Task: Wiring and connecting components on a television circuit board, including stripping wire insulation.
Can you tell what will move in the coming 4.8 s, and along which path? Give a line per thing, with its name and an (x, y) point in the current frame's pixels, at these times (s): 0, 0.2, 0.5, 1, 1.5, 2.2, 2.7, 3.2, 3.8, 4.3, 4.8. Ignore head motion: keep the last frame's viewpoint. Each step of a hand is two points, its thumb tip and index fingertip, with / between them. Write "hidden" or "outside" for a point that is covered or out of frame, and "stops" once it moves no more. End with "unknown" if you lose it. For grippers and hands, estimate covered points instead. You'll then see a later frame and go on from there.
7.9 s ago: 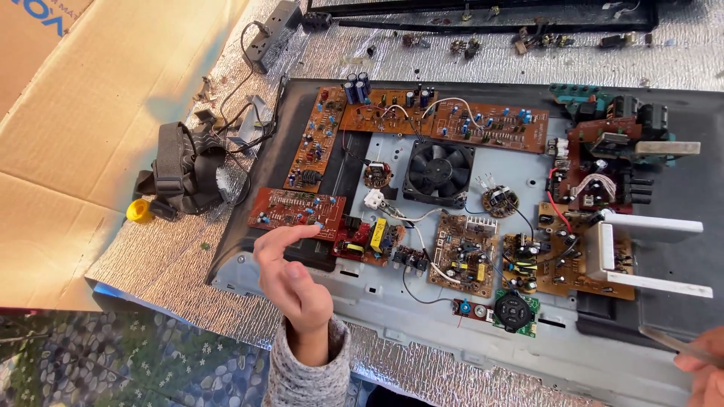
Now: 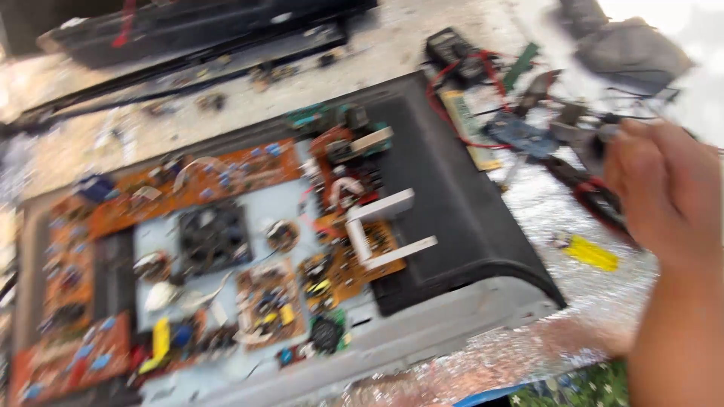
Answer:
short thin black wire: hidden hidden hidden outside (28, 384) (78, 358) (102, 352) (114, 353) (100, 356) (96, 343) (151, 309)
right hand: (636, 144)/(608, 148) (543, 365)/(547, 361) outside outside (81, 377)/(53, 377) (129, 347)/(111, 339) (141, 341)/(141, 334) (148, 342)/(147, 338) (144, 343)/(139, 338) (151, 338)/(138, 328) (163, 320)/(151, 311)

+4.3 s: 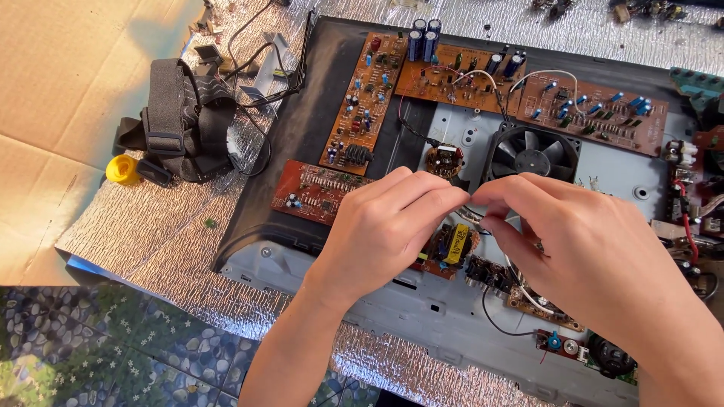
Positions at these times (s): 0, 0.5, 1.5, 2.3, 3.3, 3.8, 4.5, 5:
short thin black wire: (471, 203) (509, 200) (502, 200) (477, 193) (518, 189) (502, 208) (470, 213) (418, 220)
left hand: (442, 214)/(462, 196) (427, 201)/(457, 157) (443, 200)/(468, 158) (436, 185)/(429, 188) (447, 213)/(425, 180) (462, 225)/(446, 199) (424, 206)/(420, 214) (376, 192)/(375, 205)
right hand: (502, 230)/(490, 210) (520, 219)/(505, 201) (529, 215)/(510, 198) (527, 219)/(512, 203) (589, 204)/(576, 196) (584, 214)/(565, 205) (547, 230)/(530, 218) (470, 259)/(464, 248)

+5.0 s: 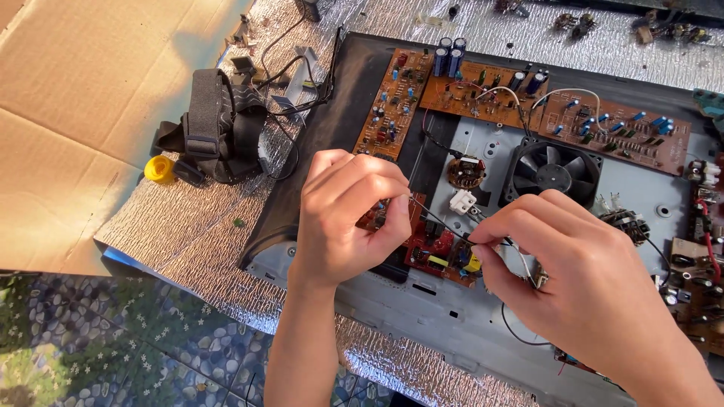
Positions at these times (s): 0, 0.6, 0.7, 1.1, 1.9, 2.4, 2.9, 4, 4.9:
short thin black wire: (440, 220) (428, 246) (428, 240) (428, 227) (428, 214) (428, 216) (432, 217) (431, 216) (437, 224)
left hand: (401, 193)/(401, 204) (346, 164)/(348, 184) (353, 165)/(354, 184) (371, 185)/(380, 216) (404, 217)/(400, 214) (409, 213)/(408, 214) (412, 214)/(410, 215) (412, 212)/(410, 215) (426, 215)/(434, 207)
right hand: (490, 260)/(484, 249) (465, 269)/(460, 261) (461, 261)/(458, 258) (449, 239)/(457, 237) (456, 223)/(461, 228) (452, 231)/(461, 236) (459, 229)/(467, 231) (454, 228)/(462, 233) (455, 260)/(452, 256)

